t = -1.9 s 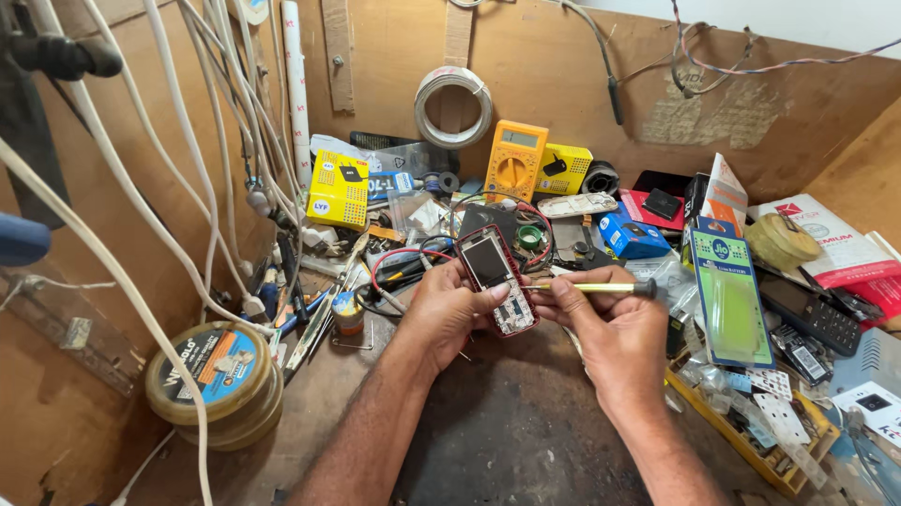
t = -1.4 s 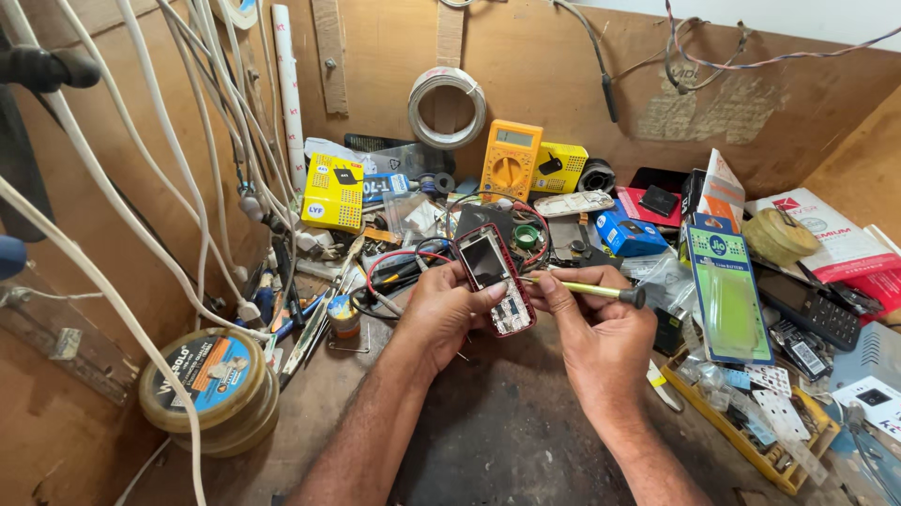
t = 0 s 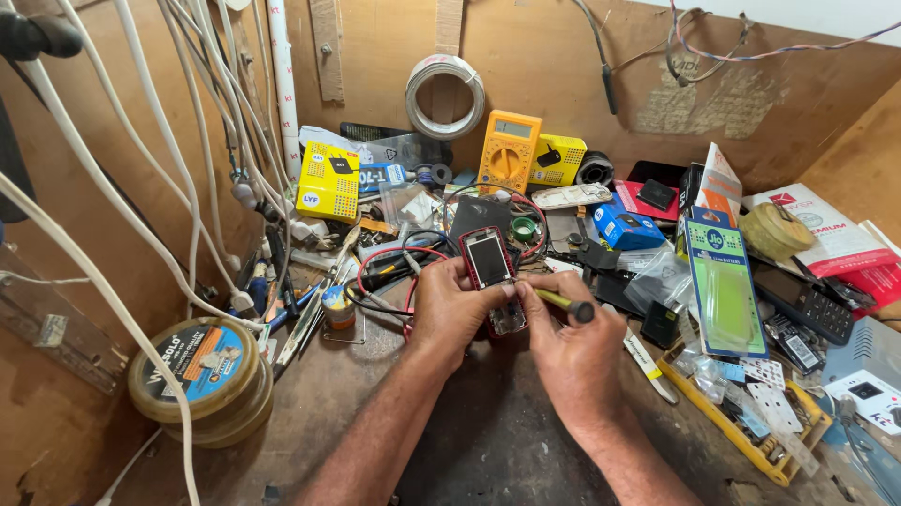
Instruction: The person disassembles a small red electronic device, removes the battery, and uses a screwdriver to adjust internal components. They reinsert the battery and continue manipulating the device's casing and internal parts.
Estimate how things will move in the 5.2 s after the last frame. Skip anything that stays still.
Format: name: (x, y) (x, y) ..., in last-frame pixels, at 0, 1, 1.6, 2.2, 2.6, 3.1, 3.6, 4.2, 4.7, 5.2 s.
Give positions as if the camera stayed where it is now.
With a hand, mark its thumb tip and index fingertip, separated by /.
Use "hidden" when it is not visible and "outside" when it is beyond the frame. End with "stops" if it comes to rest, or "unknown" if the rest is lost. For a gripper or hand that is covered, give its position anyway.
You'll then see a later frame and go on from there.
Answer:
red opened mobile phone: (493, 281) (485, 274) (496, 276) (511, 282) (516, 280) (510, 283) (517, 290) (515, 292) stops
yellow-green screwdriver with black cap: (553, 298) (604, 287) (568, 294) (571, 291) (569, 288) (594, 286) (586, 300) (574, 323) stops
left hand: (511, 290)/(504, 272) (499, 277)/(500, 259) (508, 286)/(504, 257) (516, 294)/(516, 266) (519, 291)/(522, 257) (519, 293)/(515, 256) (527, 305)/(527, 258) (529, 303)/(528, 266) (525, 309)/(531, 289) (524, 308)/(531, 288)
right hand: (522, 288)/(529, 283) (574, 278)/(559, 285) (523, 300)/(526, 297) (522, 299)/(532, 299) (526, 297)/(529, 302) (587, 288)/(596, 288) (527, 277)/(545, 244) (530, 300)/(549, 279) (512, 251)/(511, 252) (512, 274)/(515, 260)

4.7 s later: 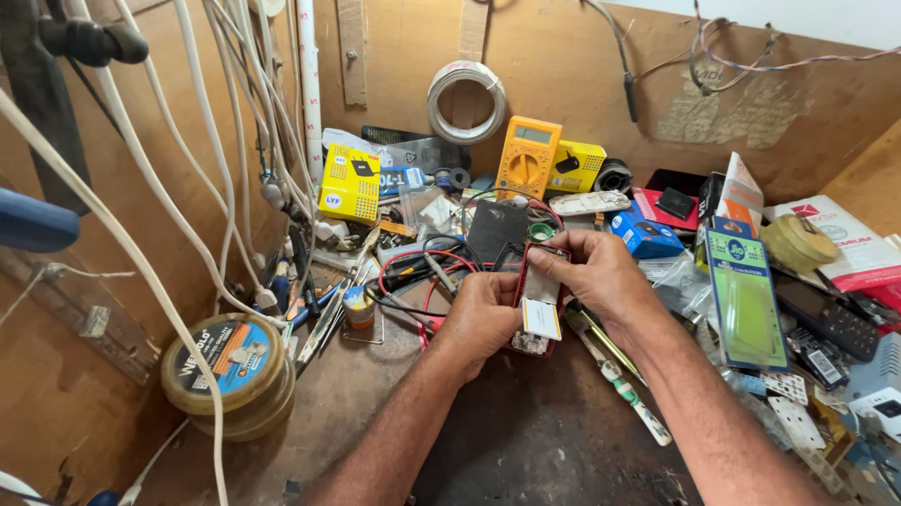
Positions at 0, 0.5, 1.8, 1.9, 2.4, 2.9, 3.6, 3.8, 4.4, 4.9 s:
red opened mobile phone: (539, 299) (541, 302) (537, 302) (537, 301) (540, 299) (559, 292) (576, 278) (572, 278) (553, 279) (552, 280)
left hand: (547, 315)/(553, 295) (546, 314)/(553, 294) (542, 316)/(549, 291) (547, 312)/(552, 293) (549, 311)/(553, 291) (553, 310)/(554, 299) (545, 305)/(549, 273) (538, 301)/(545, 274) (531, 297)/(532, 271) (532, 296)/(533, 271)
right hand: (535, 257)/(534, 258) (535, 280)/(537, 265) (557, 277)/(567, 267) (554, 268)/(560, 256) (561, 273)/(558, 263) (583, 265)/(582, 257) (608, 266)/(614, 256) (599, 267)/(620, 253) (546, 302)/(549, 274) (550, 306)/(554, 282)

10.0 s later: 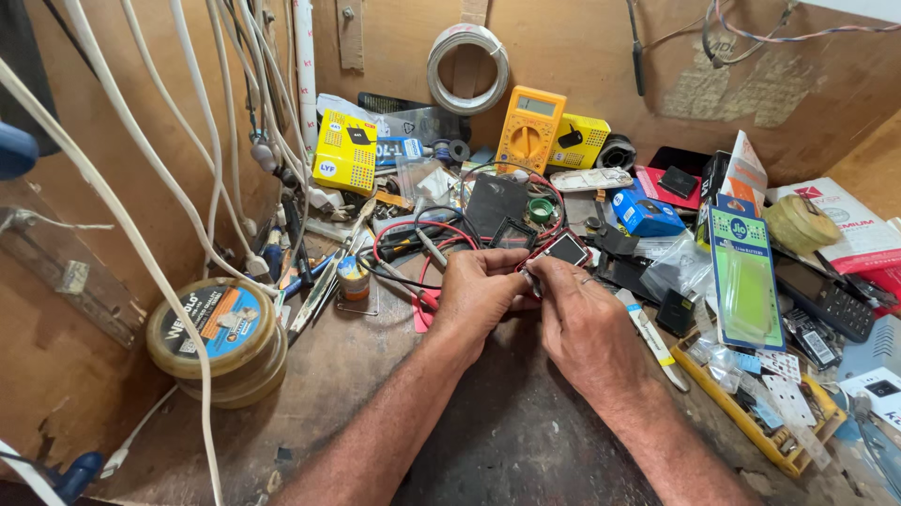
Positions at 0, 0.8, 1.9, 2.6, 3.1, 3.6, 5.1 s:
red opened mobile phone: (550, 264) (549, 267) (548, 264) (537, 268) (540, 255) (545, 289) (529, 283)
left hand: (528, 278)/(533, 256) (535, 274)/(537, 256) (531, 275)/(534, 255) (533, 275)/(537, 257) (496, 244)/(515, 227) (514, 262)/(522, 246) (510, 260)/(514, 259)
right hand: (546, 292)/(541, 264) (556, 280)/(554, 257) (547, 287)/(545, 273) (537, 268)/(543, 263) (556, 266)/(586, 216) (555, 292)/(568, 263) (534, 270)/(531, 258)

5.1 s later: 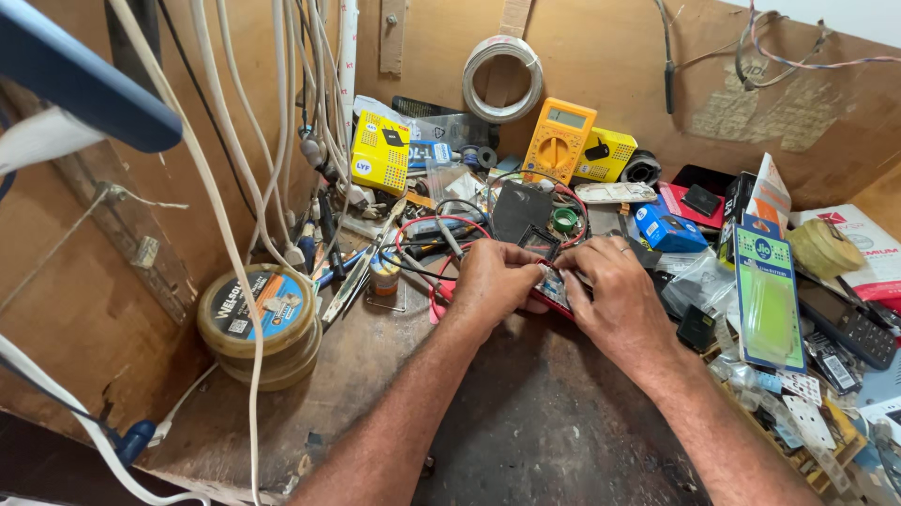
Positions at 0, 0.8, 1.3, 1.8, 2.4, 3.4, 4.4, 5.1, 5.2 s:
red opened mobile phone: (559, 292) (562, 296) (569, 301) (569, 303) (571, 305) (574, 311) (575, 312) (576, 306) (573, 297)
right hand: (567, 279)/(565, 267) (571, 281)/(563, 266) (563, 264)/(567, 261) (560, 265)/(565, 267) (562, 267)/(563, 267) (556, 274)/(560, 274) (557, 275)/(559, 277) (560, 269)/(560, 266) (590, 250)/(586, 242)

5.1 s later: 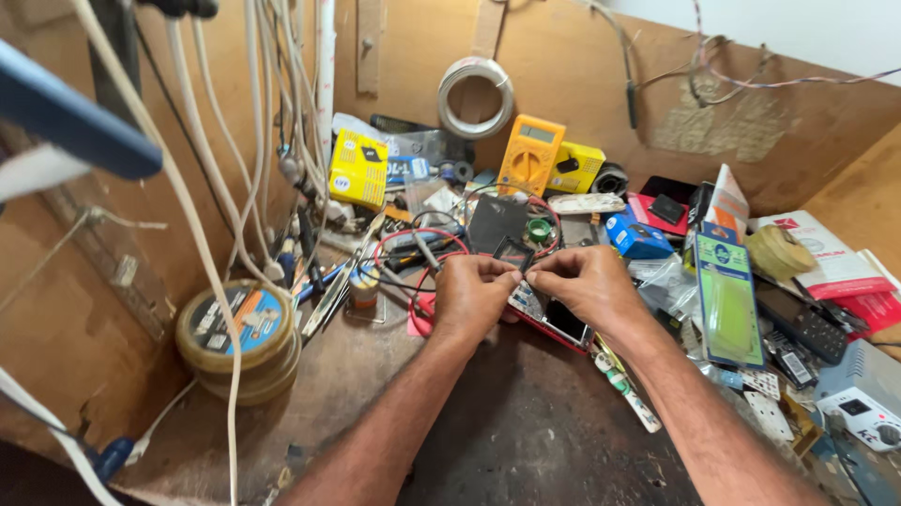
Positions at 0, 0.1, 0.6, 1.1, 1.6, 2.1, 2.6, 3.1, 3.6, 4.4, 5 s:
red opened mobile phone: (549, 312) (546, 303) (538, 253) (557, 281) (559, 281) (554, 303) (554, 307) (555, 310) (551, 310) (544, 304) (545, 305)
yellow-green screwdriver with black cap: (607, 350) (607, 350) hidden hidden hidden hidden hidden hidden hidden (618, 324) (623, 332)
left hand: (517, 271)/(514, 274) (514, 266)/(516, 266) (521, 275)/(520, 246) (551, 299)/(544, 297) (546, 274)/(535, 251) (547, 280)/(547, 258) (548, 277)/(545, 260) (547, 282)/(543, 262) (540, 278)/(537, 264) (528, 273)/(525, 266) (527, 274)/(523, 266)
right hand: (533, 276)/(533, 273) (560, 257)/(556, 251) (589, 286)/(595, 279) (567, 297)/(565, 297) (570, 298)/(569, 293) (569, 278)/(563, 271) (573, 280)/(562, 274) (568, 282)/(561, 276) (601, 271)/(571, 272) (595, 319)/(603, 311) (605, 330)/(611, 319)

